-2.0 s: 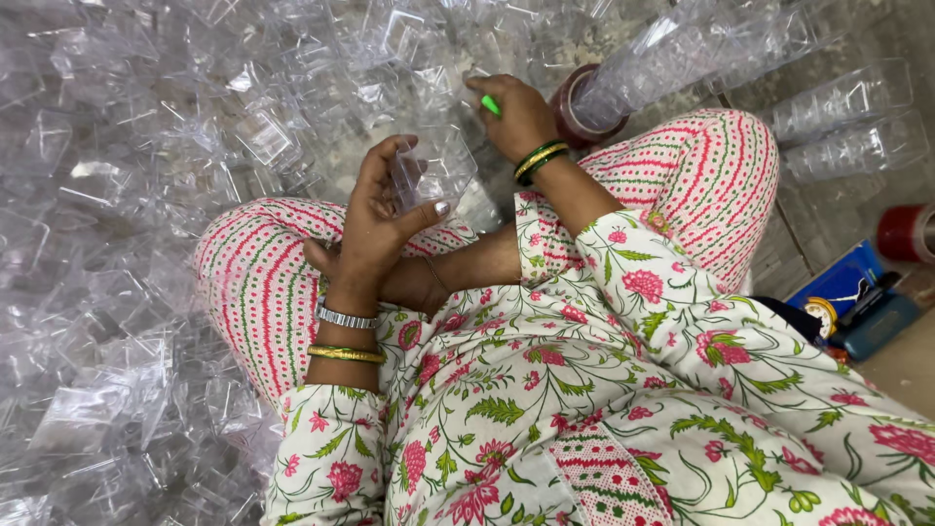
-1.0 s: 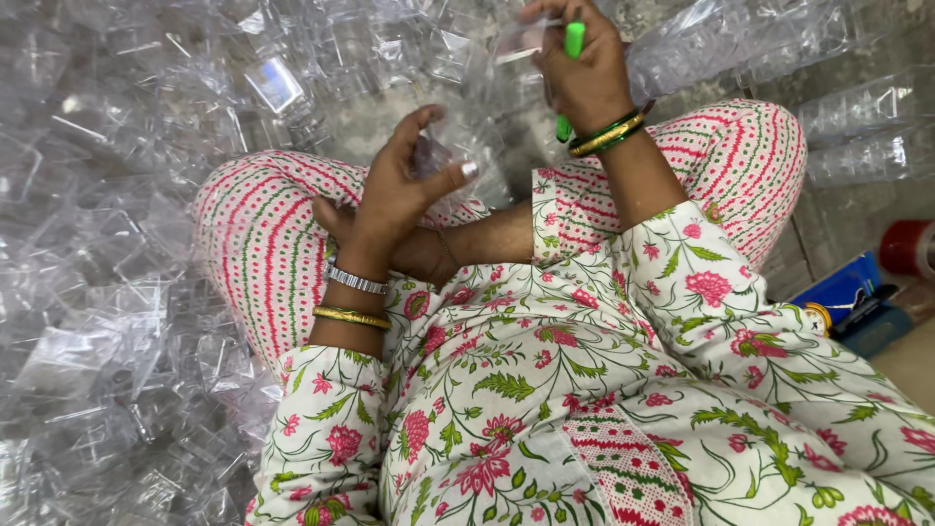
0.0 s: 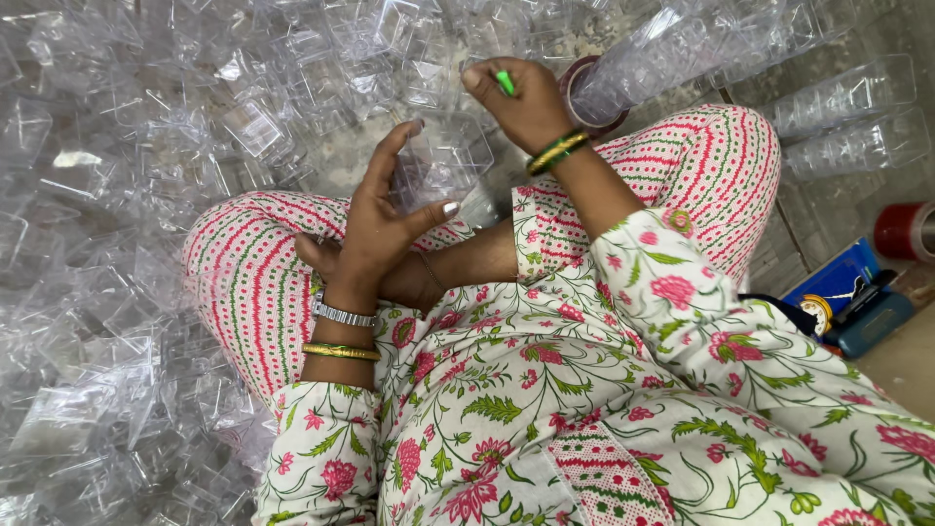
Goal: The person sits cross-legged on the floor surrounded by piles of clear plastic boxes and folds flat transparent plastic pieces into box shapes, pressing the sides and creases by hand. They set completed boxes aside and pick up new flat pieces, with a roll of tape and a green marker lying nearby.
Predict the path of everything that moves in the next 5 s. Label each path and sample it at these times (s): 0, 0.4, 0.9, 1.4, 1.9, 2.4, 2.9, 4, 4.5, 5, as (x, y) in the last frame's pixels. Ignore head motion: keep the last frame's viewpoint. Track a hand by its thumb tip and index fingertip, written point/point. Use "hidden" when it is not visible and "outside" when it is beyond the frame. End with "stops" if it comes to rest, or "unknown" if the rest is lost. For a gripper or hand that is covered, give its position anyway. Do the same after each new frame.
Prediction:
green craft knife: (505, 83) (474, 119) (520, 97) (531, 95) (536, 81) hidden hidden (511, 70) (540, 114) (528, 143)
stack of clear plastic boxes: (438, 165) (423, 165) (443, 166) (440, 158) (422, 184) (398, 193) (388, 194) (398, 192) (433, 201) (432, 182)
left hand: (452, 212)/(412, 126) (446, 198)/(396, 127) (450, 205)/(408, 145) (445, 201)/(399, 136) (425, 192)/(411, 157) (395, 173)/(394, 158) (372, 165)/(380, 154) (308, 164)/(303, 142) (394, 161)/(415, 161) (406, 189)/(418, 143)
right hand: (465, 84)/(465, 73) (473, 124)/(468, 102) (477, 92)/(463, 89) (484, 92)/(474, 94) (495, 82)/(501, 80) (862, 17)/(869, 10) (884, 34)/(910, 16) (461, 76)/(456, 62) (502, 134)/(479, 134) (472, 195)/(459, 79)

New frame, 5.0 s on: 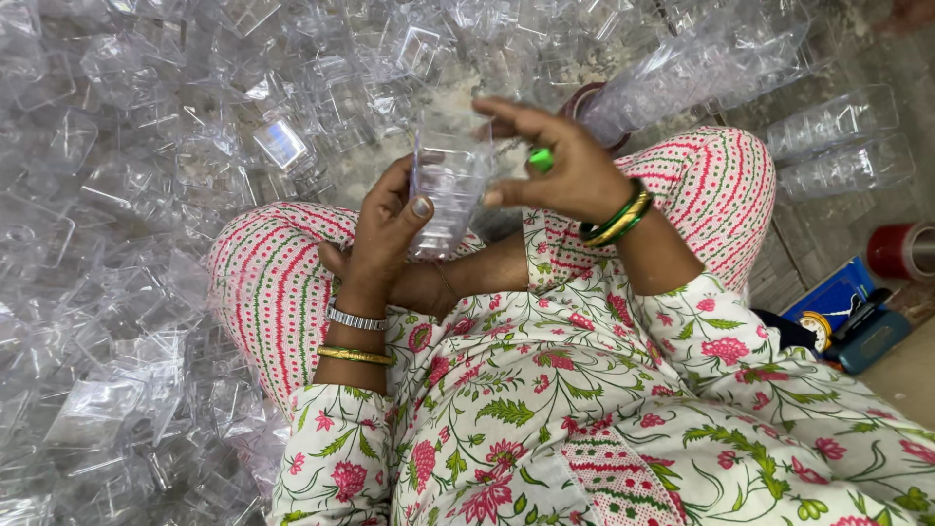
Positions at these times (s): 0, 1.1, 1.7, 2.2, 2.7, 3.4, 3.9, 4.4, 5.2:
green craft knife: (541, 158) hidden (774, 173) (788, 165) (808, 152) (529, 114) (506, 132) (482, 164) (506, 129)
stack of clear plastic boxes: (446, 197) (835, 191) (755, 156) hidden hidden (770, 110) stops
left hand: (426, 199)/(435, 159) (315, 172)/(360, 152) (320, 172)/(359, 156) (337, 171)/(365, 155) (356, 155)/(323, 127) (356, 128)/(316, 121) (386, 147)/(361, 136) (412, 188)/(407, 168) (427, 223)/(411, 159)
right hand: (487, 206)/(477, 100) (878, 208)/outside (723, 144)/(772, 134) unknown

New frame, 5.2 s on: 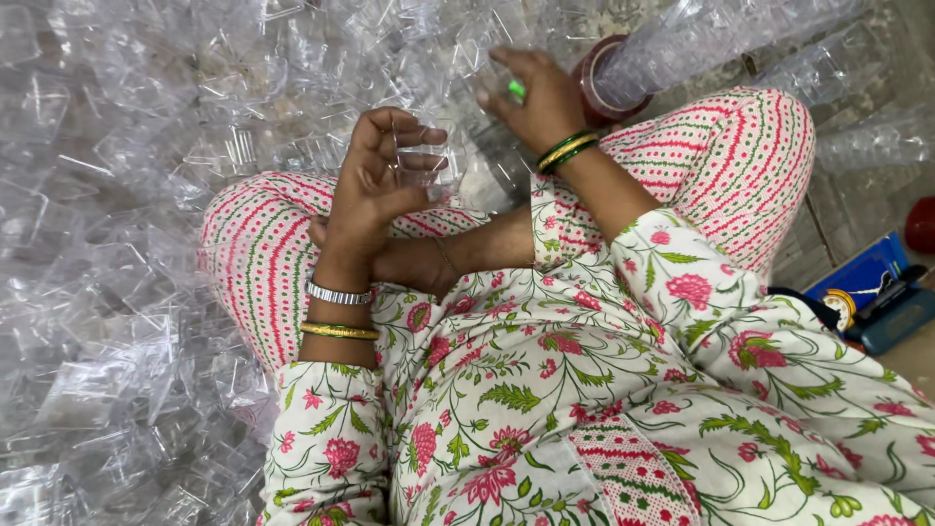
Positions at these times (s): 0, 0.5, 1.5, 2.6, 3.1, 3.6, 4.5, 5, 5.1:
green craft knife: (516, 89) (523, 147) (489, 112) (461, 167) (495, 137) (493, 110) (507, 131) (504, 121) (503, 119)
stack of clear plastic boxes: (427, 158) (425, 159) (433, 155) (419, 165) (405, 172) (422, 217) (427, 223) (432, 193) (431, 191)
left hand: (427, 196)/(410, 125) (406, 185)/(415, 115) (421, 189)/(416, 107) (382, 163)/(410, 119) (346, 138)/(392, 126) (393, 150)/(436, 171) (401, 166)/(434, 175) (398, 170)/(406, 161) (395, 181)/(409, 153)
right hand: (482, 98)/(489, 55) (518, 180)/(523, 155) (484, 125)/(475, 110) (449, 188)/(448, 139) (492, 177)/(481, 125) (491, 90)/(461, 104) (475, 162)/(475, 157) (469, 135)/(472, 133) (470, 132)/(473, 130)

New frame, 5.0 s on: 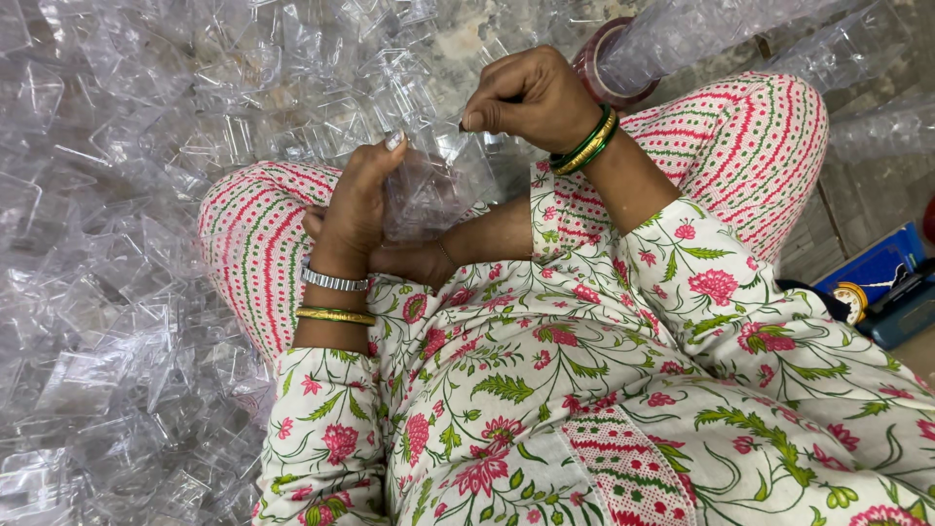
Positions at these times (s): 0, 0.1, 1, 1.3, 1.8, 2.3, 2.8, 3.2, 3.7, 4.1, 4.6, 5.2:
green craft knife: (502, 108) (502, 106) (499, 91) (464, 165) (453, 174) (468, 188) (491, 94) (511, 72) (554, 77) (548, 67) (493, 114) (512, 102)
stack of clear plastic boxes: (431, 183) (431, 181) (384, 140) (376, 139) (387, 140) (413, 143) (357, 131) (374, 121) (420, 143) (441, 123) (406, 95) (464, 87)
left hand: (396, 159)/(405, 149) (394, 171)/(407, 142) (326, 108)/(373, 104) (302, 109)/(350, 72) (345, 136)/(328, 99) (363, 126)/(375, 111) (323, 141)/(291, 103) (353, 127)/(341, 76) (411, 122)/(402, 99) (456, 157)/(415, 98) (429, 131)/(367, 77) (427, 155)/(423, 126)
right hand: (466, 124)/(469, 121) (467, 120)/(470, 118) (465, 106)/(470, 100) (426, 167)/(423, 159) (420, 175)/(420, 172) (436, 187)/(428, 168) (456, 111)/(472, 111) (478, 98)/(483, 94) (535, 7)/(518, 11) (491, 72)/(481, 63) (443, 144)/(452, 45) (456, 144)/(464, 27)

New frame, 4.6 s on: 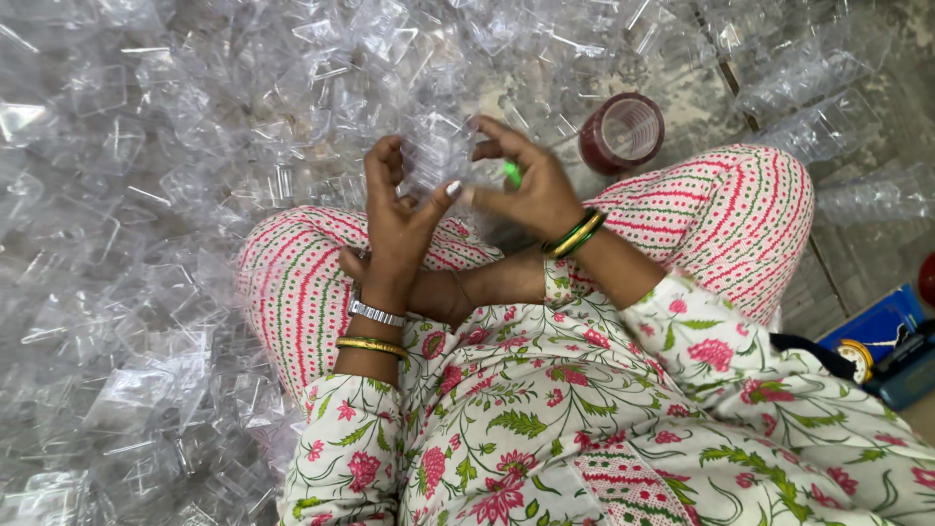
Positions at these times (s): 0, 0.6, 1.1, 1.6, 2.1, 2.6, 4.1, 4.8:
green craft knife: (511, 172) (529, 162) (515, 188) (514, 191) (521, 176) (517, 186) (512, 185) (523, 167)
stack of clear plastic boxes: (435, 153) (486, 148) (460, 166) (453, 168) (467, 163) (442, 164) (430, 149) (399, 163)
left hand: (454, 184)/(402, 138) (448, 206)/(447, 181) (452, 202)/(449, 181) (450, 206)/(452, 185) (456, 206)/(453, 189) (410, 171)/(419, 145) (401, 172)/(402, 145) (440, 195)/(386, 131)
right hand: (466, 196)/(478, 114) (477, 197)/(489, 100) (466, 221)/(472, 124) (461, 230)/(468, 130) (463, 222)/(473, 127) (477, 175)/(475, 139) (461, 216)/(475, 133) (493, 197)/(494, 126)

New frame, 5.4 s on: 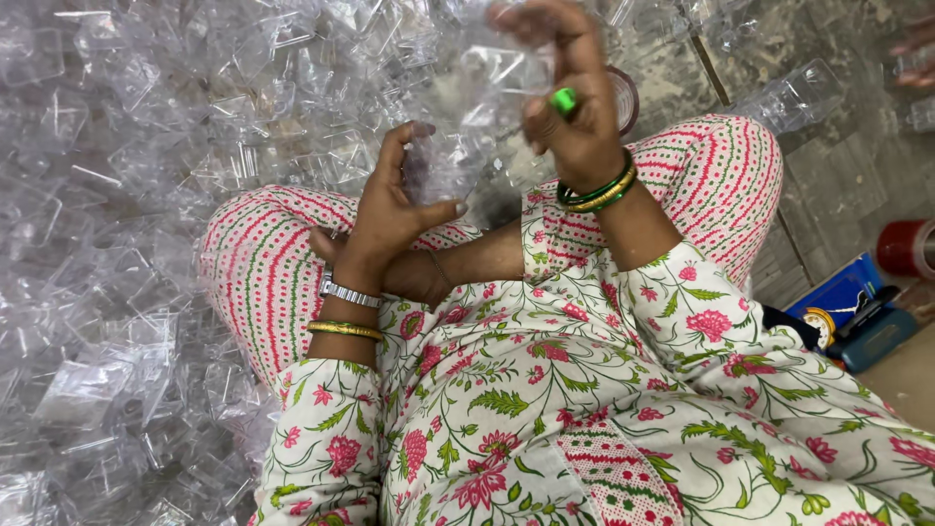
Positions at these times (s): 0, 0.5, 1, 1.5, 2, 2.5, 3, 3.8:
green craft knife: (564, 101) (516, 120) (487, 117) (501, 162) (463, 178) hidden hidden hidden
stack of clear plastic boxes: (441, 164) (426, 168) (438, 170) (409, 168) (414, 168) (592, 127) (737, 93) hidden
left hand: (460, 208)/(427, 128) (419, 181)/(412, 136) (434, 176)/(420, 160) (409, 151)/(393, 148) (388, 165)/(370, 124) (329, 143)/(349, 117) (350, 144)/(348, 120) (351, 145)/(346, 127)
right hand: (521, 106)/(522, 15) (523, 86)/(478, 91) (490, 112)/(490, 126) (493, 138)/(485, 163) (435, 218)/(421, 142) unknown

